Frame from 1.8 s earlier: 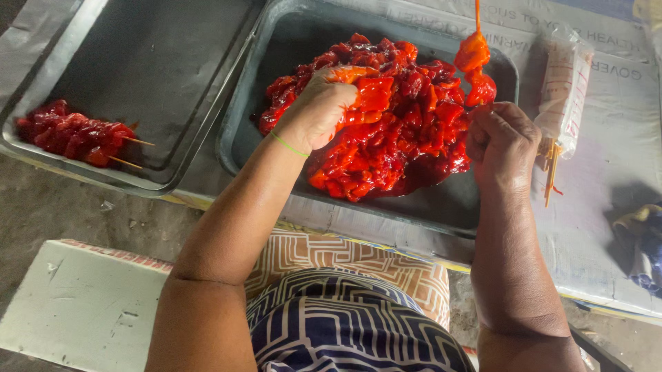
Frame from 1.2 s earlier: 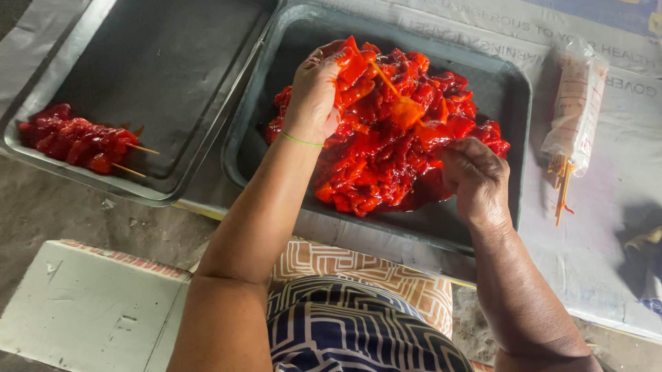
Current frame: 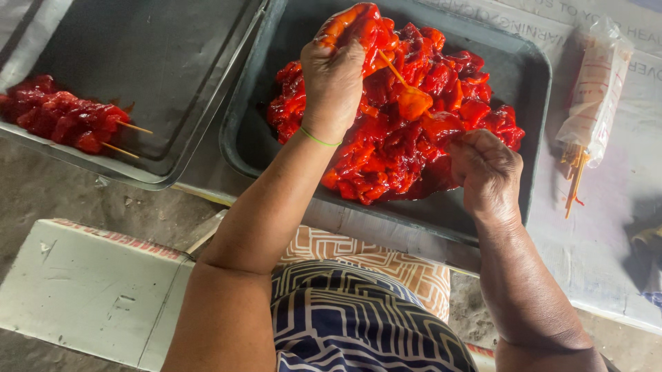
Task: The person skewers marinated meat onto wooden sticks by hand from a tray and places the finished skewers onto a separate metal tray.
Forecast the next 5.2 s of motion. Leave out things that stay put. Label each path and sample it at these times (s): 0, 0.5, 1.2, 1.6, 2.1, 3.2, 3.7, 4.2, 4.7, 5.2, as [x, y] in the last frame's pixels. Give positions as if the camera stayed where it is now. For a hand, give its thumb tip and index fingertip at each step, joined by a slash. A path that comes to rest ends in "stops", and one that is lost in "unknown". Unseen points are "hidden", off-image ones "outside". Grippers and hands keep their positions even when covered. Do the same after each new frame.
wooden skewer with marinated meat: [417, 104] [423, 100] [409, 110] [407, 110] [408, 111] [463, 99] [452, 96] [458, 94] [514, 75] [506, 72]
red marinated meat piece: [373, 36] [384, 33] [378, 29] [386, 34] [395, 51] [479, 69] [449, 71] [456, 67] [516, 39] [508, 38]
left hand: [364, 35]/[371, 14] [378, 19]/[393, 14] [363, 15]/[377, 6] [369, 16]/[385, 16] [382, 28]/[395, 33] [493, 92]/[506, 75] [471, 118]/[484, 94] [477, 122]/[489, 102] [389, 93]/[394, 84] [378, 90]/[378, 89]
right hand: [456, 146]/[453, 144] [464, 146]/[457, 143] [447, 150]/[440, 151] [444, 154]/[437, 156] [439, 158]/[432, 158] [468, 157]/[469, 153] [481, 146]/[481, 142] [483, 144]/[500, 162] [522, 137]/[523, 147] [517, 139]/[519, 152]

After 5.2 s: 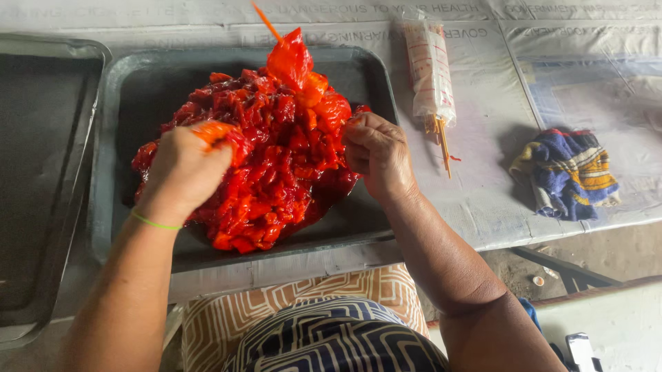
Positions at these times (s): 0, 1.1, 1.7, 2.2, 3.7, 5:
wooden skewer with marinated meat: [308, 85] [276, 130] [278, 128] [279, 132] [267, 123] [266, 132]
red marinated meat piece: [290, 60] [247, 120] [253, 120] [254, 124] hidden hidden
red marinated meat piece: [234, 145] [188, 107] [204, 99] [211, 99] [217, 92] [227, 109]
left hand: [223, 146]/[226, 145] [172, 90]/[173, 87] [190, 89]/[189, 78] [196, 92]/[198, 78] [196, 88]/[198, 74] [204, 102]/[223, 85]
right hand: [353, 129]/[360, 139] [328, 147]/[336, 153] [328, 146]/[334, 154] [329, 148]/[336, 156] [313, 153]/[311, 150] [309, 150]/[311, 161]

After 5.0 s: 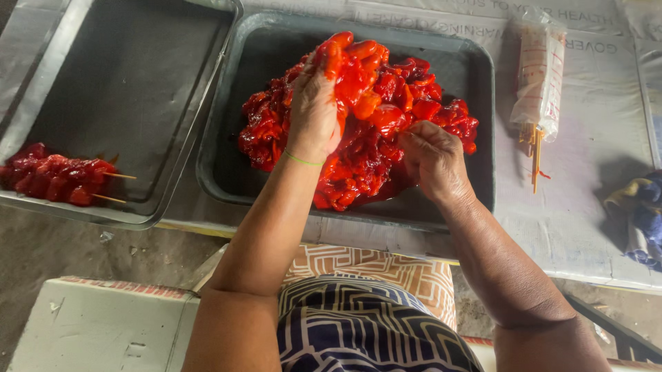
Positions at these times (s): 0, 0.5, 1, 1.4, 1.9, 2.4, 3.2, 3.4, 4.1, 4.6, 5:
wooden skewer with marinated meat: [367, 103] [377, 90] [367, 87] [367, 89] [364, 98] [360, 101] [358, 111] [356, 112] [401, 92] [407, 94] [407, 93]
red marinated meat piece: [346, 68] [347, 43] [330, 45] [326, 47] [320, 58] [312, 67] [319, 71] [319, 74] hidden hidden hidden
left hand: [330, 55]/[349, 43] [375, 92]/[380, 76] [364, 91]/[371, 76] [361, 91]/[374, 81] [346, 81]/[353, 66] [336, 83]/[355, 72] [299, 63]/[317, 55] [301, 68]/[323, 63] [333, 111]/[332, 94] [302, 139]/[301, 139] [312, 162]/[315, 157]
right hand: [405, 132]/[403, 144] [414, 134]/[409, 131] [411, 133]/[405, 132] [406, 136]/[401, 134] [407, 139]/[401, 138] [405, 140]/[399, 142] [402, 142]/[396, 141] [401, 142]/[394, 141] [430, 124]/[425, 122] [435, 121]/[435, 119] [435, 120]/[435, 118]

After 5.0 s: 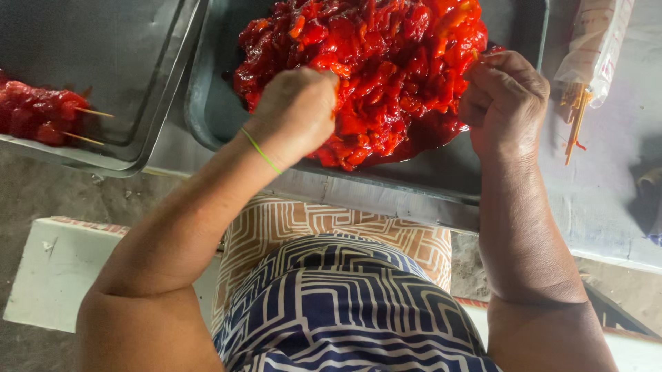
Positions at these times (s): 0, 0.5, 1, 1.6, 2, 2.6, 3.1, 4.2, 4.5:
wooden skewer with marinated meat: [457, 29] [461, 28] [460, 27] [464, 27] [465, 18] [469, 20] [463, 10] [472, 17] [477, 18]
left hand: [326, 104]/[330, 98] [358, 149]/[363, 148] [352, 134]/[360, 133] [354, 136]/[356, 134] [322, 52]/[318, 51] [318, 113]/[321, 111] [307, 33]/[320, 33] [387, 89]/[391, 92] [382, 56]/[386, 48]
right hand: [484, 69]/[485, 66] [490, 66]/[492, 62] [487, 66]/[492, 64] [492, 65]/[495, 66] [491, 63]/[493, 64] [493, 63]/[496, 63] [491, 64]/[493, 66] [498, 64]/[500, 66] [499, 65]/[501, 70]

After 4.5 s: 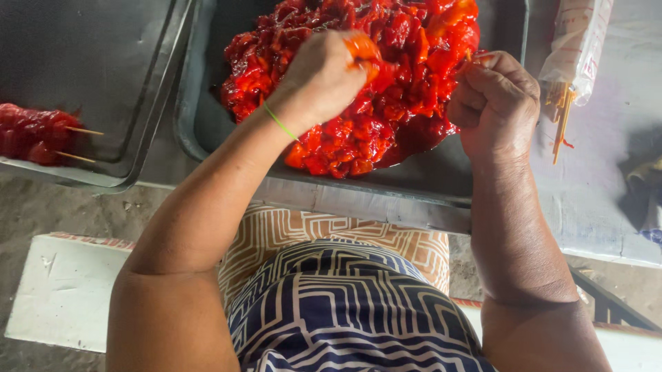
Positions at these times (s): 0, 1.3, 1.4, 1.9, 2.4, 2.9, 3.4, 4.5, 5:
wooden skewer with marinated meat: [453, 27] [439, 15] [433, 11] [399, 43] [387, 54] [389, 54] [387, 52] [379, 54] [388, 20]
red marinated meat piece: hidden [323, 50] [318, 22] outside outside outside outside [332, 2] outside
left hand: [368, 65]/[371, 57] [331, 64]/[323, 61] [320, 16]/[322, 19] outside outside outside outside outside [400, 29]/[402, 10]
right hand: [476, 70]/[478, 74] [473, 76]/[471, 73] [474, 77]/[470, 73] [451, 91]/[443, 90] [438, 98]/[433, 95] [439, 97]/[432, 94] [434, 97]/[430, 95] [429, 103]/[422, 102] [437, 87]/[431, 85]

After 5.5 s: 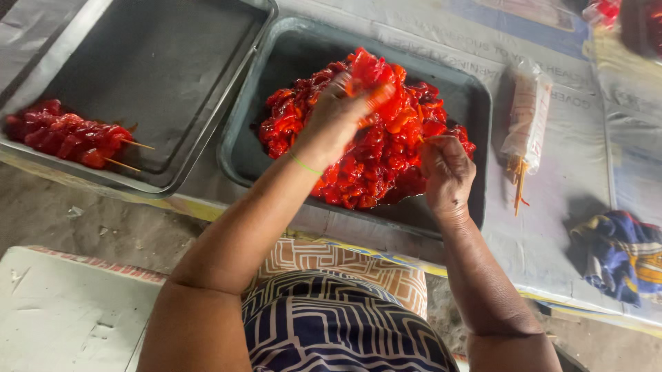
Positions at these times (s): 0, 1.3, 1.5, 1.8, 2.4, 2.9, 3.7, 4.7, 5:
wooden skewer with marinated meat: [389, 93] [376, 89] [375, 96] [375, 95] [188, 98] [146, 111] [160, 139] hidden hidden
red marinated meat piece: [364, 65] [358, 53] [352, 65] [342, 68] [141, 100] hidden hidden hidden hidden
left hand: [382, 92]/[380, 86] [394, 118]/[403, 103] [382, 114]/[384, 101] [363, 126]/[366, 108] [382, 146]/[383, 132] [396, 151]/[397, 137] [391, 147]/[381, 120] [381, 111]/[374, 85] [367, 123]/[362, 92]
right hand: [431, 148]/[427, 147] [402, 152]/[401, 150] [405, 156]/[407, 153] [439, 150]/[423, 145] [236, 107]/[237, 107] [186, 126]/[174, 121] [333, 94]/[330, 79] [573, 199]/[575, 206] [584, 199]/[575, 197]

